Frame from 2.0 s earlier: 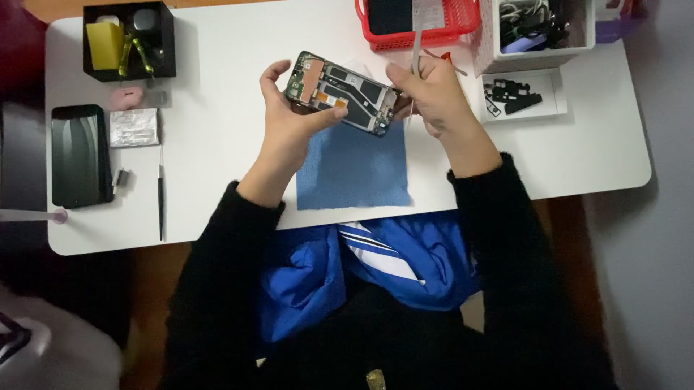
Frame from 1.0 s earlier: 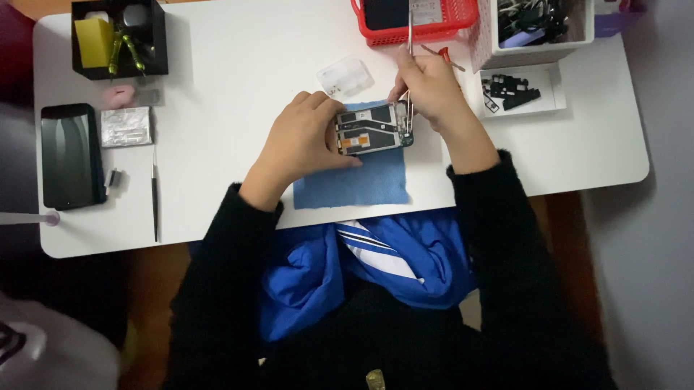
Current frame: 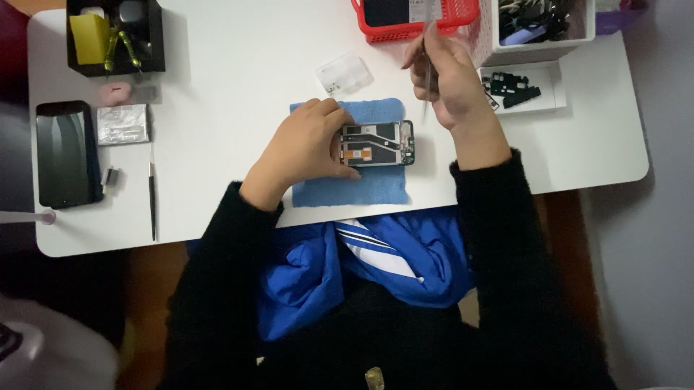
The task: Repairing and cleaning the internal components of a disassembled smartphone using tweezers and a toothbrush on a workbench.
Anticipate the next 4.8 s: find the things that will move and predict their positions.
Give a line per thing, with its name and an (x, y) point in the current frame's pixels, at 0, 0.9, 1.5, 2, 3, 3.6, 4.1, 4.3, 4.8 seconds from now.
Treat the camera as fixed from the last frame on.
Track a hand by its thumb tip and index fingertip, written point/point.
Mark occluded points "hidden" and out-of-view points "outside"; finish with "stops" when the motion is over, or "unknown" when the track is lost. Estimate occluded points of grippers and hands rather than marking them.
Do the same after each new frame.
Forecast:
metal tweezers: (428, 67) (375, 72) (371, 75) (366, 75) (369, 79) (361, 86) (412, 74) (415, 74) (408, 76)
right hand: (430, 26)/(410, 63) (360, 73)/(361, 94) (352, 93)/(353, 97) (345, 93)/(353, 104) (352, 94)/(355, 105) (344, 108)/(353, 118) (398, 86)/(403, 104) (402, 85)/(409, 104) (396, 95)/(404, 110)

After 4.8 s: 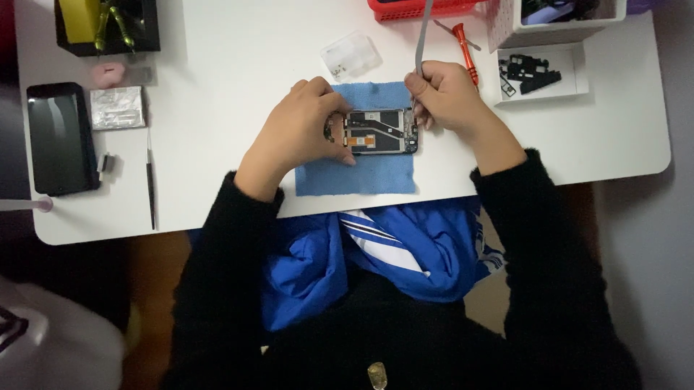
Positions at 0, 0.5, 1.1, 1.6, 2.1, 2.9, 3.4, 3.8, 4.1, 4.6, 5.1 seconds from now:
left hand: (352, 167)/(347, 112) (352, 164)/(346, 114) (353, 165)/(348, 112) (371, 167)/(360, 107) (404, 195)/(412, 149) stops

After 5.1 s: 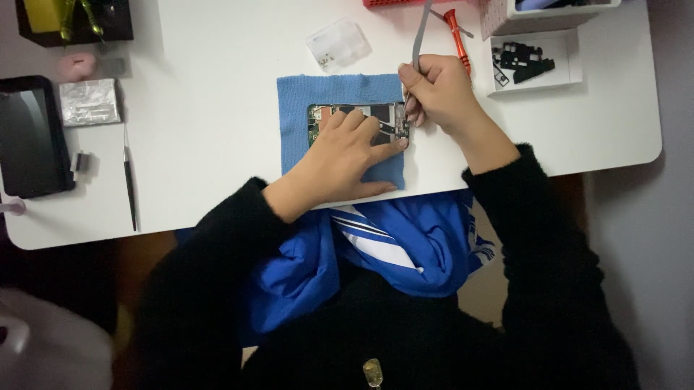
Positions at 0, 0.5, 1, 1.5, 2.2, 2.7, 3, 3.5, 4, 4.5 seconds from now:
metal tweezers: (416, 55) (416, 57) (412, 60) (412, 63) (430, 53) (471, 36) (522, 21) (496, 74) (476, 80) (495, 70)
black and orange flex cable: (385, 128) (385, 128) (385, 128) (386, 130) (388, 121) (407, 103) (423, 140) (423, 140) (423, 140) (436, 140)
left hand: (392, 189)/(403, 143) (394, 190)/(403, 143) (393, 188)/(403, 143) (395, 188)/(403, 144) (394, 184)/(409, 140) (358, 128)/(330, 140) (340, 115)/(324, 133) (321, 110)/(314, 117) stops
right hand: (398, 66)/(406, 92) (399, 66)/(408, 90) (396, 69)/(405, 92) (397, 72)/(405, 98) (417, 52)/(415, 83) (468, 27)/(449, 57) (509, 18)/(482, 43) (476, 79)/(456, 100) (452, 87)/(445, 109) (474, 76)/(463, 104)

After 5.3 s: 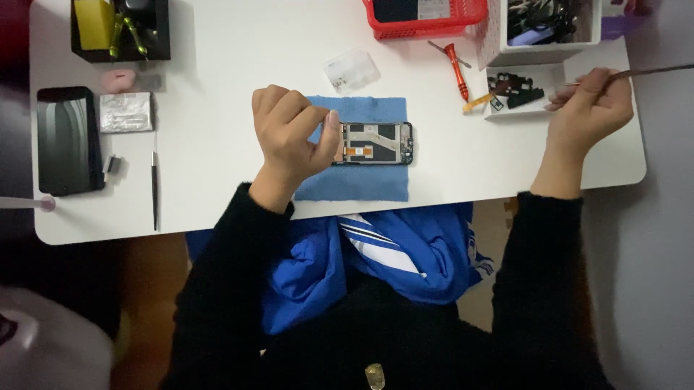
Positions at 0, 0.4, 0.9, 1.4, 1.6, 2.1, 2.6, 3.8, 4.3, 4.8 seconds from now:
metal tweezers: (614, 76) (536, 94) (509, 107) (527, 97) (533, 97) (488, 73) (393, 93) (390, 103) (389, 102) (382, 84)
black and orange flex cable: (484, 100) (479, 98) (480, 113) (512, 93) (507, 99) stops
left hand: (330, 108)/(322, 124) (326, 107)/(320, 124) (306, 124)/(319, 122) (290, 111)/(306, 116) (289, 105)/(305, 109) (293, 106)/(298, 101) (313, 158)/(312, 118) (325, 172)/(321, 125) (323, 173)/(321, 126) (328, 169)/(318, 114)
right hand: (604, 70)/(584, 80) (534, 94)/(528, 80) (497, 100)/(493, 102) (521, 93)/(535, 80) (533, 96)/(538, 92) (482, 66)/(457, 78) (372, 99)/(371, 118) (367, 107)/(370, 125) (368, 101)/(368, 118) (357, 94)/(358, 106)

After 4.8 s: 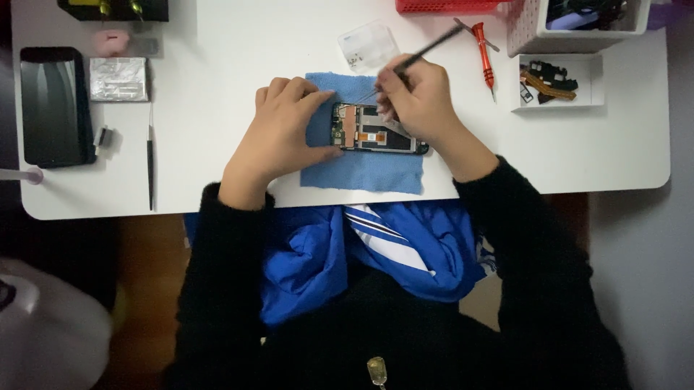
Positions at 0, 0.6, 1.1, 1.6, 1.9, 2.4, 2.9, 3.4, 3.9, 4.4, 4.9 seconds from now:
metal tweezers: (408, 63) (382, 47) (370, 41) (390, 43) (389, 46) (396, 50) (399, 65) (400, 71) (401, 77) (420, 108) (421, 154)
right hand: (379, 72)/(378, 86) (366, 52)/(369, 66) (355, 42)/(362, 66) (372, 48)/(378, 68) (371, 53)/(376, 72) (376, 57)/(379, 78) (375, 72)/(379, 92) (374, 76)/(378, 95) (375, 85)/(377, 98) (387, 117)/(386, 121) (392, 157)/(387, 148)

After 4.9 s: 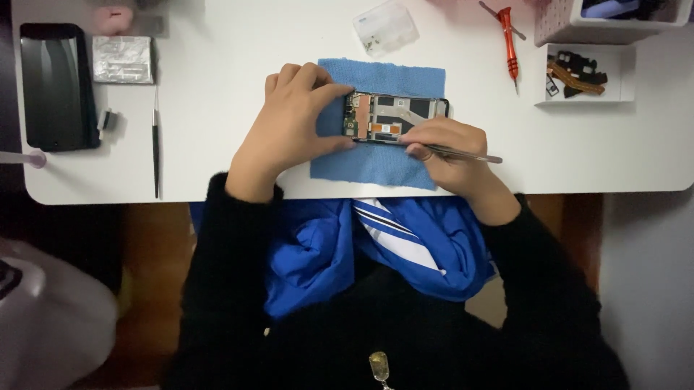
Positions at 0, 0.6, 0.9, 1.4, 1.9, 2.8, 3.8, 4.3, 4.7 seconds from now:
metal tweezers: (438, 148) (433, 157) (434, 156) (429, 158) (404, 183) (408, 183) (406, 187) (402, 191) (408, 183)
left hand: (353, 143)/(351, 87) (353, 144)/(351, 86) (353, 144)/(351, 88) (353, 143)/(351, 86) (352, 146)/(351, 87) (362, 132)/(346, 95) (362, 135)/(346, 96) (367, 139)/(347, 95) (366, 141)/(348, 95)
right hand: (407, 151)/(401, 141) (409, 158)/(403, 144) (405, 154)/(401, 144) (400, 159)/(398, 146) (383, 173)/(387, 167) (388, 167)/(385, 159) (383, 171)/(381, 161) (381, 171)/(378, 164) (392, 170)/(390, 158)

